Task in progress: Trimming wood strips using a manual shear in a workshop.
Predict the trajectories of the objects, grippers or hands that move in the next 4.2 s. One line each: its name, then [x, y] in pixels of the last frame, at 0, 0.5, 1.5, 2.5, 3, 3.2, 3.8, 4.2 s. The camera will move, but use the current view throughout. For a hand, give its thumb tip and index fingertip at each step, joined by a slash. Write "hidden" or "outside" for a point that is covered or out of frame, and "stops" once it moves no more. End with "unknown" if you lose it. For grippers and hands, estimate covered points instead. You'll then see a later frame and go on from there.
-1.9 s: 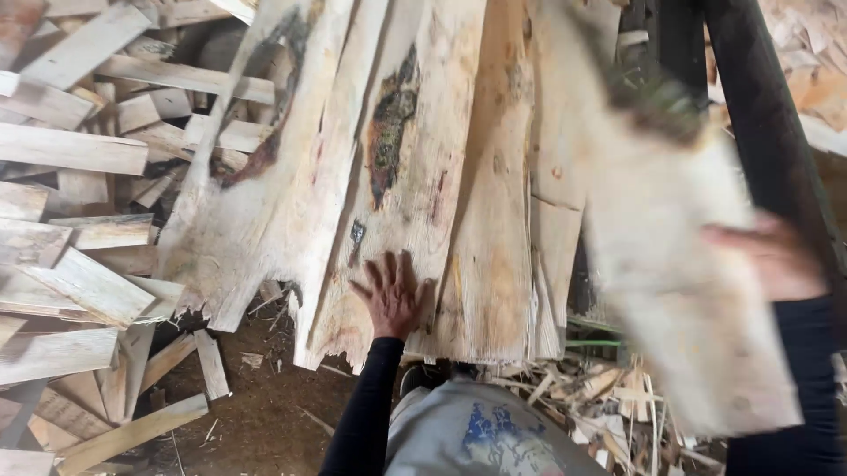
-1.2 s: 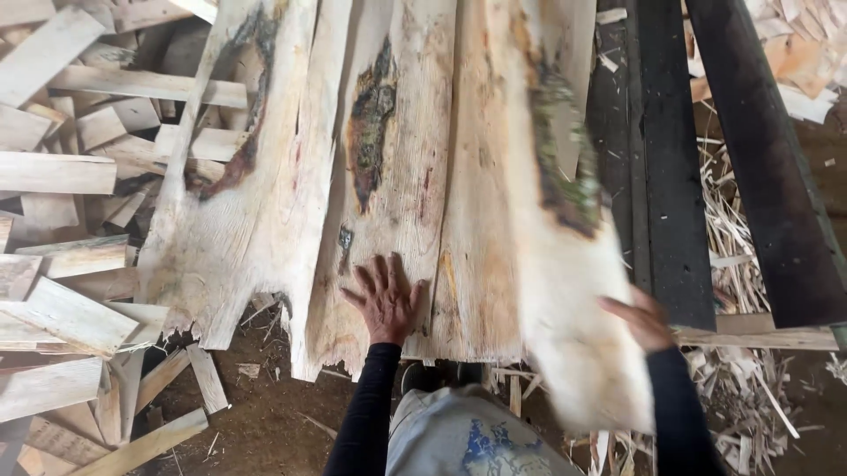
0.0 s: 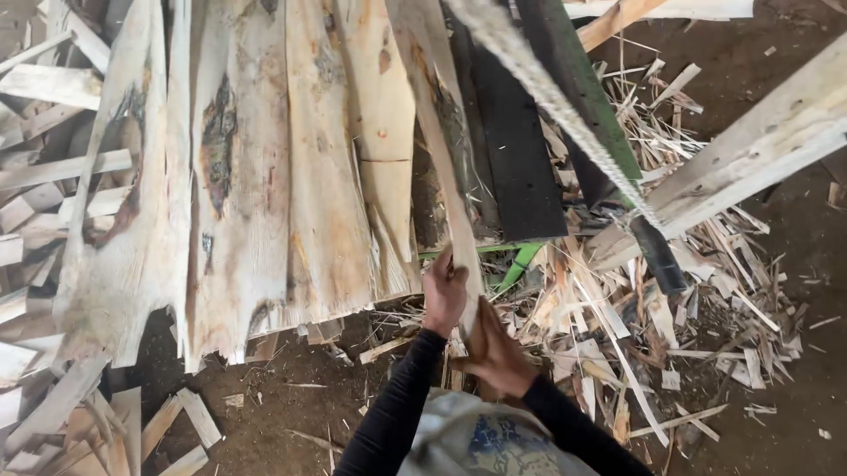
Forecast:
knotted veneer strip: [443, 165] [487, 173] [516, 174] [506, 164] [480, 156] [476, 149] [488, 163] [503, 169]
green shear blade lever: [589, 119] [589, 119] [601, 121] [562, 144] [569, 136] [573, 130] [592, 143] [606, 133]
thin wood sliver: hidden hidden hidden hidden [545, 178] [545, 178] [545, 162] [569, 197]
left hand: [460, 269]/[452, 240] [498, 252]/[471, 209] [511, 314]/[506, 314] [508, 277]/[495, 263] [470, 255]/[460, 237] [479, 248]/[455, 228] [521, 246]/[517, 234] [548, 273]/[539, 262]
right hand: [453, 358]/[480, 294] [526, 319]/[521, 310] [639, 280]/[637, 242] [599, 300]/[612, 262] [618, 301]/[626, 253] [616, 294]/[627, 243] [649, 288]/[625, 272] [551, 270]/[539, 276]

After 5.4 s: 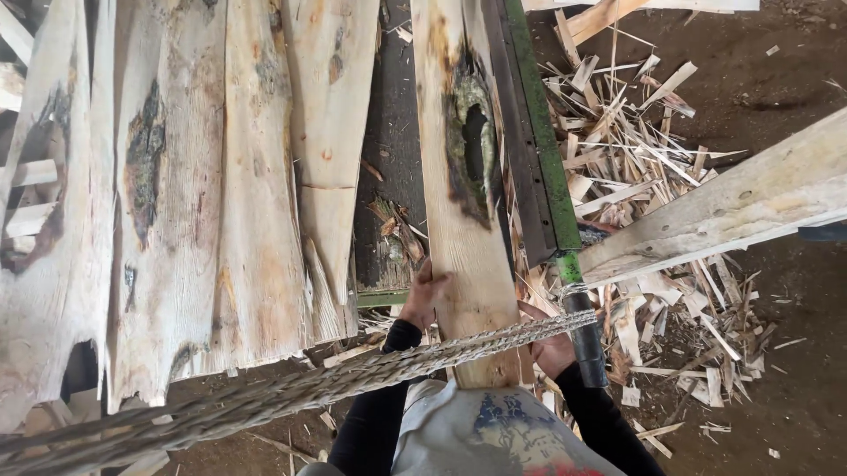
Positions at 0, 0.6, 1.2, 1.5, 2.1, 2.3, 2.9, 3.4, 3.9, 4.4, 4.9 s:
knotted veneer strip: [463, 192] [467, 198] [475, 206] [472, 208] [467, 209] [467, 203] [463, 210] [464, 218] [455, 214] [457, 195] [450, 184]
green shear blade lever: [539, 159] [528, 159] [513, 151] [513, 149] [493, 148] [490, 147] [479, 160] [485, 178] [477, 183] stops
left hand: [451, 278]/[447, 255] [462, 291]/[443, 262] [468, 304]/[450, 278] [469, 319]/[455, 293] [469, 307]/[454, 288] [467, 296]/[452, 277] [467, 279]/[455, 260] [462, 270]/[448, 252] [454, 248]/[439, 229] [455, 225]/[438, 207] [459, 223]/[440, 205]
right hand: [535, 315]/[515, 306] [573, 341]/[566, 303] [542, 336]/[553, 291] [552, 339]/[551, 314] [551, 337]/[545, 284] [549, 335]/[546, 283] [544, 339]/[543, 292] [539, 342]/[541, 302] [527, 339]/[530, 300] [527, 338]/[534, 300] [513, 325]/[531, 293]

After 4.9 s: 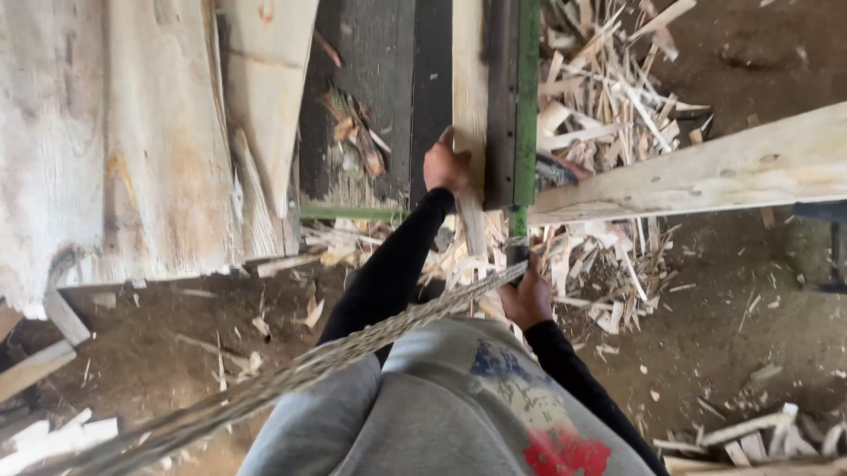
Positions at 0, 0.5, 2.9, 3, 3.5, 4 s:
knotted veneer strip: [468, 112] [473, 128] [359, 94] [347, 93] [268, 59] [335, 82]
green shear blade lever: [515, 126] [556, 140] [588, 101] stops
bark-edged veneer offcut: hidden hidden [535, 233] [532, 235] [504, 213] [495, 160]
left hand: [469, 159]/[451, 134] [465, 159]/[453, 147] [383, 154]/[383, 152] [379, 176]/[380, 164] [339, 213]/[335, 194] [389, 235]/[381, 220]
right hand: [502, 281]/[528, 252] [525, 291]/[544, 261] [512, 267]/[521, 255] [520, 255]/[538, 248] [489, 252]/[494, 242] [399, 250]/[396, 245]

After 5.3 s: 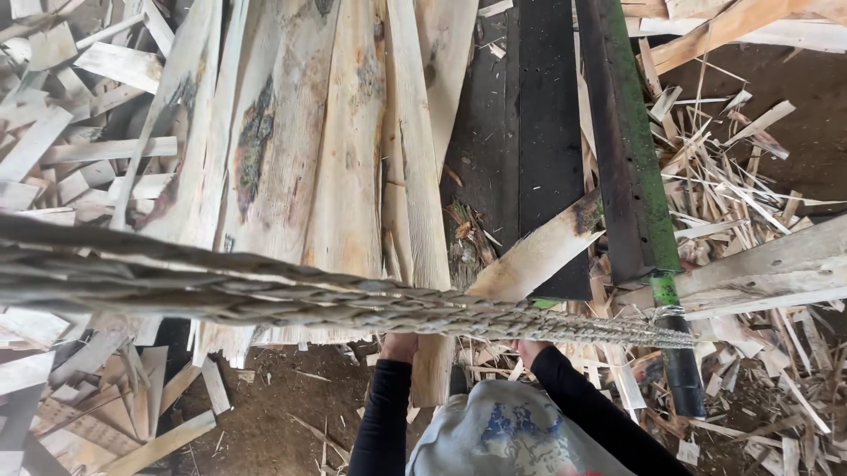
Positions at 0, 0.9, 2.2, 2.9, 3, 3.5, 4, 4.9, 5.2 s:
knotted veneer strip: [421, 185] [528, 158] [366, 208] [373, 215] [369, 208] [374, 183] [481, 210] [391, 186] [393, 192]
green shear blade lever: [631, 172] [631, 172] [642, 212] [622, 217] [600, 217] [628, 191] [622, 180] [610, 184] [613, 185]
bark-edged veneer offcut: [543, 251] [446, 187] stops
left hand: [409, 303]/[425, 299] [526, 267]/[515, 243] [445, 215]/[444, 214] [468, 216]/[469, 217] [470, 216]/[470, 216] [474, 234]/[471, 231] [481, 282]/[464, 268] [311, 275]/[322, 252] [397, 258]/[403, 259]
right hand: [514, 314]/[503, 315] [522, 323]/[518, 302] [661, 337]/[658, 304] [629, 355]/[651, 311] [608, 352]/[625, 325] [629, 363]/[656, 306] [626, 362]/[651, 306] [622, 359]/[643, 301] [625, 357]/[643, 300]

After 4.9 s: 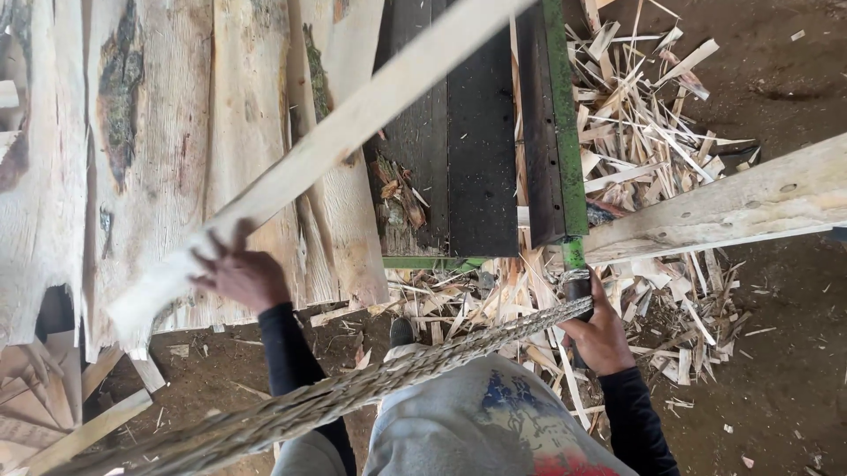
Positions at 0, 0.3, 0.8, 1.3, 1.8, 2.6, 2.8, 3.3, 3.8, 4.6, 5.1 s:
knotted veneer strip: [324, 145] [328, 152] [292, 174] [282, 179] [297, 163] [257, 165] [350, 175] [513, 129] [501, 129] [489, 139] [439, 154]
green shear blade lever: [556, 145] [559, 147] [573, 152] [550, 170] [538, 176] [571, 134] [571, 134] [571, 134] [561, 136] [544, 157] [502, 163]
left hand: [237, 249]/[248, 223] [337, 226]/[344, 226] [289, 172]/[292, 167] [298, 177]/[298, 169] [314, 164]/[315, 158] [318, 200]/[321, 194] [365, 199]/[368, 192] [490, 279]/[487, 270] [485, 255]/[476, 216] [479, 226]/[472, 190] [433, 261]/[425, 230]
right hand: [560, 322]/[583, 265] [563, 320]/[582, 265] [572, 321]/[584, 284] [553, 323]/[566, 285] [538, 322]/[552, 297] [544, 329]/[550, 321] [504, 344]/[507, 325] [501, 297]/[497, 290] [568, 325]/[572, 288] [550, 341]/[559, 308] [513, 336]/[526, 313]

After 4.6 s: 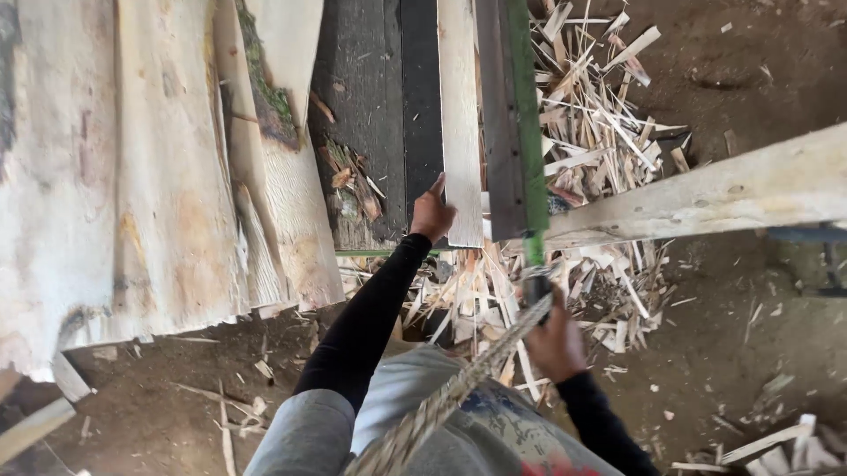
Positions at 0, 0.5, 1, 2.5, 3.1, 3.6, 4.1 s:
knotted veneer strip: [459, 119] [407, 134] [428, 129] hidden hidden hidden hidden
green shear blade lever: [516, 139] [472, 144] [501, 127] [486, 146] stops
left hand: [449, 209]/[441, 172] [403, 247]/[392, 214] [413, 250]/[401, 236] [404, 208]/[387, 188] [413, 198]/[388, 177] [413, 193]/[387, 171] [423, 189]/[393, 168]
right hand: [526, 321]/[533, 289] [486, 319]/[499, 295] [499, 301]/[510, 285] [445, 327]/[450, 320] [463, 273]/[482, 260] [448, 253]/[478, 248] [434, 245]/[433, 249]

